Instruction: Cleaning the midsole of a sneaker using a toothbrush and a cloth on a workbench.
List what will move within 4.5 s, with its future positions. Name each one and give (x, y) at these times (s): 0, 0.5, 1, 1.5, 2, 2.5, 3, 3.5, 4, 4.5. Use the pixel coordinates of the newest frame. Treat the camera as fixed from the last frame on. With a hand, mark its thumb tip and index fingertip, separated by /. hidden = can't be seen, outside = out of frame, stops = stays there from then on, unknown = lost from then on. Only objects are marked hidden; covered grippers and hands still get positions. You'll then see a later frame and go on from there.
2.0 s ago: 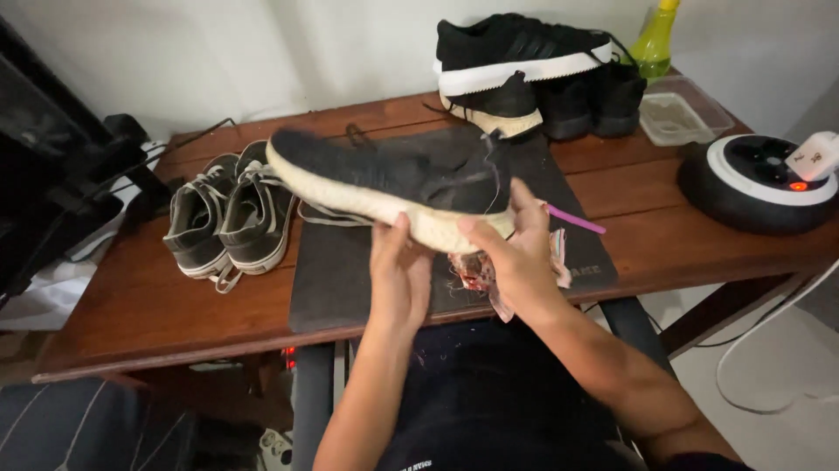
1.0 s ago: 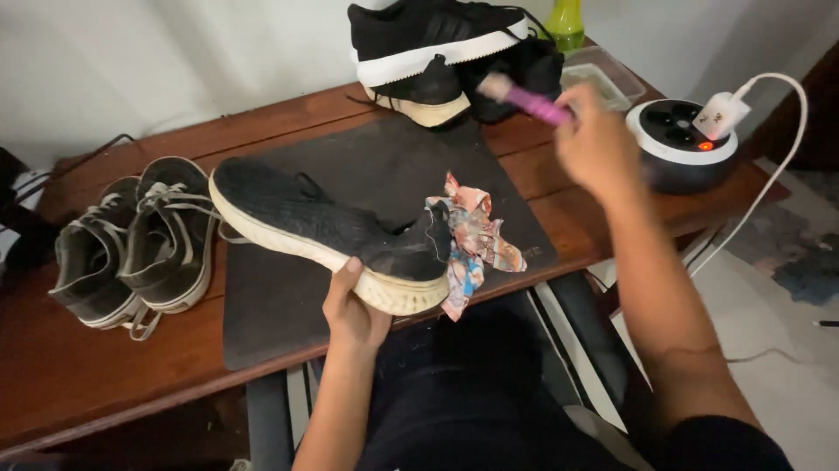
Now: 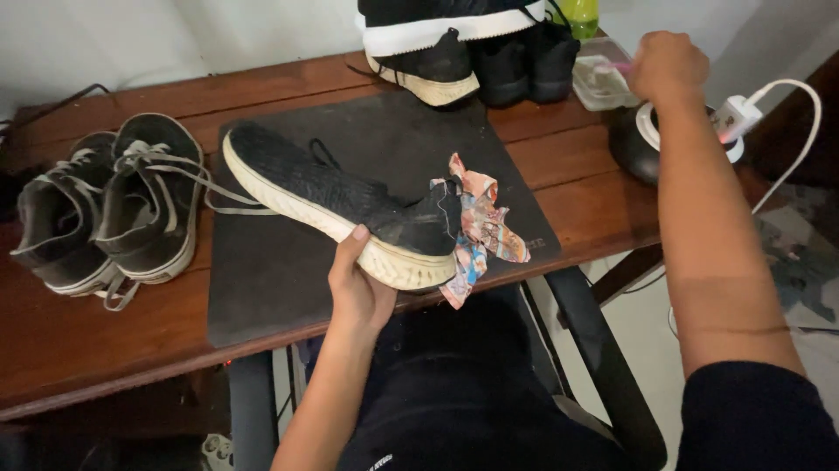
black knit sneaker with cream midsole: (341, 207) (348, 212) (320, 226) (290, 237) (293, 246) (299, 250) (288, 245) (301, 247) (304, 240) (285, 249)
pink toothbrush: (624, 67) (655, 8) (505, 219) (476, 228) (443, 239) (448, 241) (457, 238) (441, 248) (453, 235) (476, 239)
left hand: (363, 226)/(384, 200) (366, 223)/(388, 202) (355, 236)/(380, 211) (349, 227)/(347, 209) (348, 229)/(336, 211) (331, 250)/(336, 226) (312, 245)/(332, 219) (327, 247)/(344, 219) (320, 241)/(340, 216) (336, 231)/(339, 208)
right hand: (629, 71)/(639, 70) (655, 18)/(670, 31) (519, 218)/(511, 195) (482, 224)/(493, 228) (458, 234)/(471, 243) (461, 234)/(470, 247) (460, 234)/(468, 247) (456, 236)/(467, 250) (463, 227)/(477, 242) (482, 237)/(494, 250)

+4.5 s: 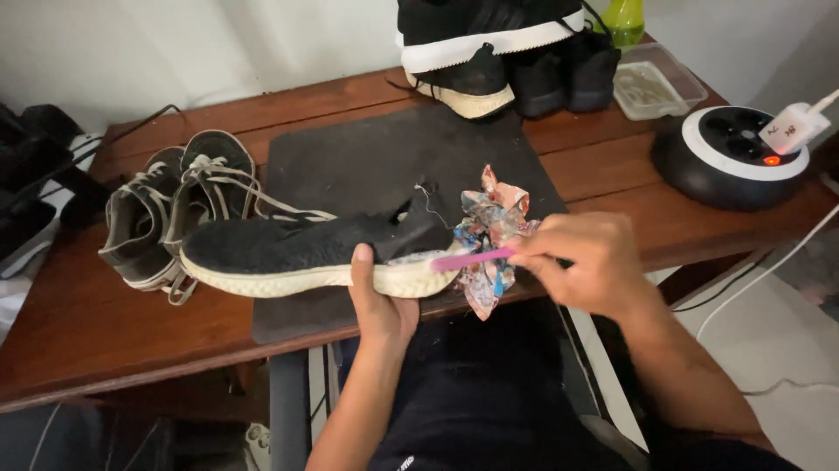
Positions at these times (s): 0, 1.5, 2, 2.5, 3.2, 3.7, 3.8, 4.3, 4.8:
black knit sneaker with cream midsole: (321, 256) (356, 259) (311, 266) (308, 265) (305, 262) (309, 264) (301, 267) stops
pink toothbrush: (498, 254) (461, 317) (510, 263) (478, 277) (489, 262) (461, 282) (491, 262) (458, 277) (489, 259)
left hand: (368, 241)/(372, 219) (379, 259)/(406, 224) (365, 259)/(380, 232) (357, 253)/(358, 235) (358, 253)/(344, 239) (359, 254)/(340, 243) (354, 254)/(338, 242) stops
right hand: (505, 251)/(518, 265) (485, 299)/(495, 304) (515, 257)/(529, 261) (492, 267)/(503, 271) (492, 260)/(507, 270) (476, 268)/(494, 279) (492, 258)/(509, 267) (477, 265)/(491, 272) (492, 258)/(506, 267)

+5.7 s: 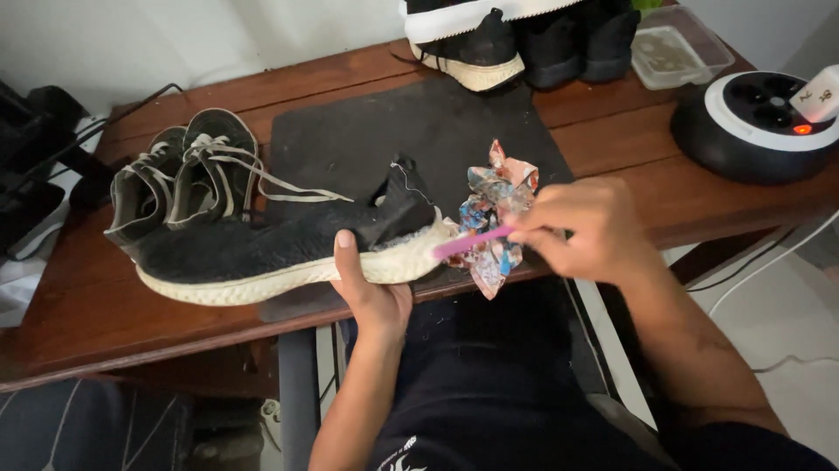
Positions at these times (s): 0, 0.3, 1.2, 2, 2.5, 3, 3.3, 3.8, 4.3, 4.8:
black knit sneaker with cream midsole: (295, 251) (302, 258) (322, 252) (339, 223) (342, 231) (346, 236) (329, 244) (329, 242) (368, 244) (367, 244)
pink toothbrush: (497, 234) (470, 260) (476, 268) (516, 230) (506, 240) (483, 261) (485, 255) (514, 231) (494, 284) (512, 274)
left hand: (344, 233)/(345, 208) (365, 242)/(361, 219) (382, 238)/(360, 222) (421, 229)/(378, 202) (403, 223)/(374, 205) (400, 229)/(379, 207) (391, 232)/(367, 210) (383, 235)/(377, 210) (364, 247)/(406, 216) (374, 261)/(408, 227)
right hand: (504, 229)/(518, 238) (482, 251)/(500, 259) (499, 255)/(512, 262) (523, 229)/(539, 231) (506, 235)/(525, 236) (501, 245)/(515, 256) (502, 237)/(520, 251) (512, 225)/(532, 231) (511, 271)/(526, 270) (525, 268)/(542, 265)

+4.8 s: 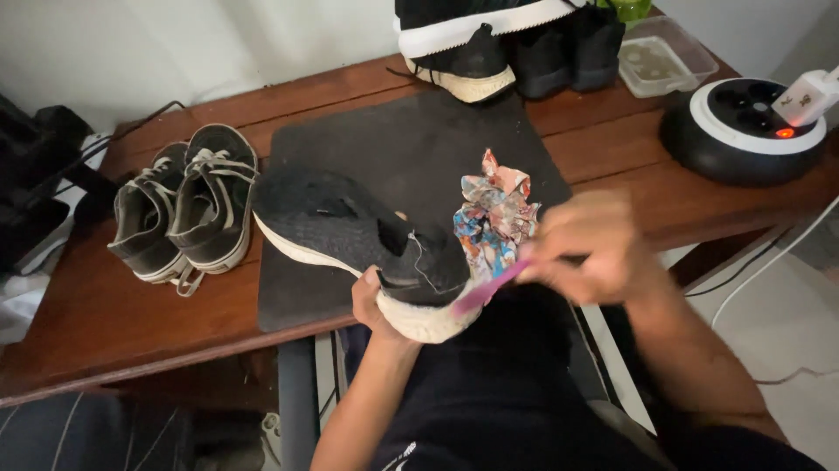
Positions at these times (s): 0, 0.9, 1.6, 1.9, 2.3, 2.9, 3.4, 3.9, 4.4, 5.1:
black knit sneaker with cream midsole: (364, 251) (336, 255) (305, 279) (307, 273) (302, 274) (312, 253) (306, 251) (343, 248) (359, 254) (390, 262)
pink toothbrush: (503, 277) (513, 259) (484, 260) (478, 258) (457, 262) (464, 256) (482, 246) (496, 250) (491, 275) (488, 280)
left hand: (372, 267)/(404, 234) (390, 266)/(407, 227) (384, 263)/(361, 239) (369, 271)/(361, 245) (362, 270)/(360, 241) (351, 254)/(350, 229) (342, 247)/(351, 220) (364, 247)/(384, 218) (356, 256)/(396, 217) (409, 228)/(423, 212)
right hand: (515, 271)/(532, 268) (517, 256)/(534, 260) (494, 251)/(512, 258) (487, 254)/(503, 261) (471, 256)/(486, 265) (471, 252)/(488, 255) (484, 247)/(504, 251) (501, 246)/(523, 249) (496, 274)/(517, 270) (494, 280)/(503, 273)

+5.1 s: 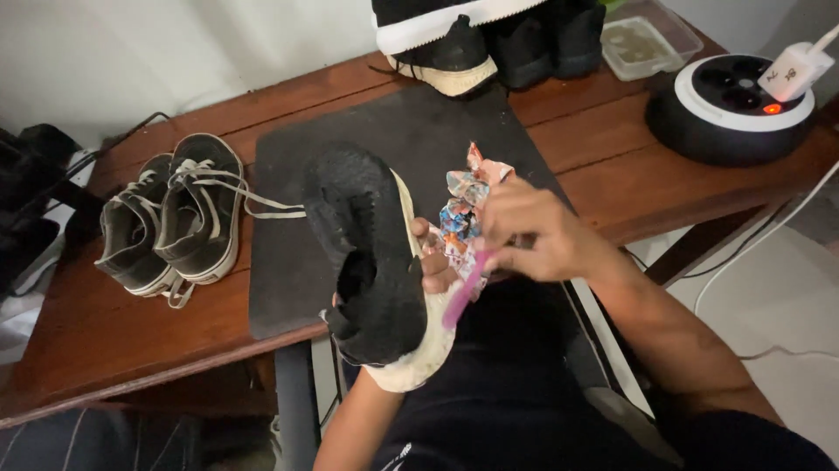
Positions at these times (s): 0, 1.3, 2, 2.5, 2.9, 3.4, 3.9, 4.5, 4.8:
black knit sneaker with cream midsole: (378, 266) (396, 269) (393, 271) (391, 285) (401, 277) (389, 276) (401, 266) (374, 253) (377, 257)
pink toothbrush: (472, 281) (476, 250) (475, 243) (471, 265) (489, 227) (456, 295) (475, 282) (491, 271) (468, 296)
left hand: (395, 230)/(408, 213) (385, 274)/(403, 265) (377, 277)/(399, 269) (382, 272)/(408, 263) (375, 273)/(403, 264) (373, 272)/(406, 262) (365, 285)/(400, 271) (374, 264)/(430, 239) (371, 272)/(428, 241)
right hand: (477, 281)/(488, 272) (486, 253)/(501, 242) (489, 244)/(506, 234) (483, 253)/(498, 243) (498, 223)/(516, 220) (475, 259)/(485, 271) (483, 279)/(503, 273) (499, 256)/(520, 257) (481, 285)/(496, 275)

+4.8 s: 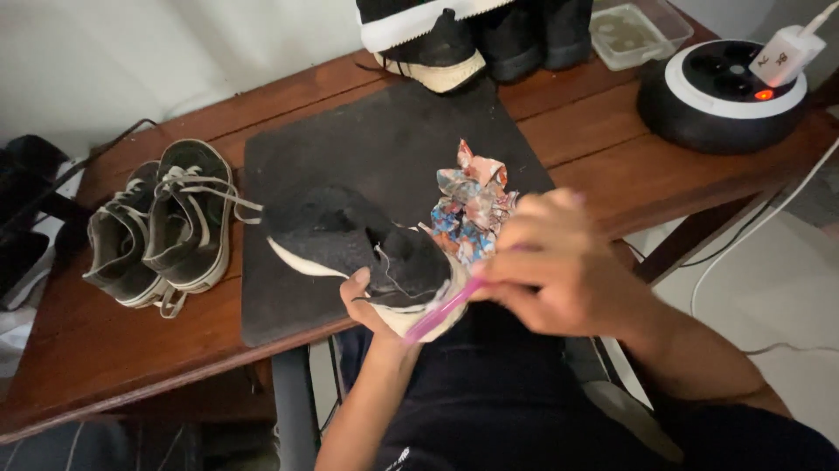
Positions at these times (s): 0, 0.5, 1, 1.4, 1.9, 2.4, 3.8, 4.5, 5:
black knit sneaker with cream midsole: (367, 260) (351, 266) (300, 285) (287, 277) (284, 286) (278, 285) (257, 329) (258, 321) (259, 316)
pink toothbrush: (459, 298) (477, 266) (452, 266) (455, 236) (424, 270) (462, 249) (443, 270) (430, 285) (463, 229)
left hand: (361, 275)/(418, 242) (352, 272)/(396, 226) (347, 272)/(368, 232) (338, 260)/(350, 229) (315, 265)/(332, 228) (286, 298)/(298, 245) (330, 286)/(340, 248) (338, 276)/(333, 245) (341, 270)/(327, 248)
right hand: (471, 287)/(487, 276) (487, 256)/(517, 252) (461, 258)/(492, 257) (455, 239)/(481, 242) (435, 255)/(456, 256) (467, 249)/(492, 241) (454, 263)/(476, 254) (444, 266)/(466, 264) (459, 234)/(487, 229)

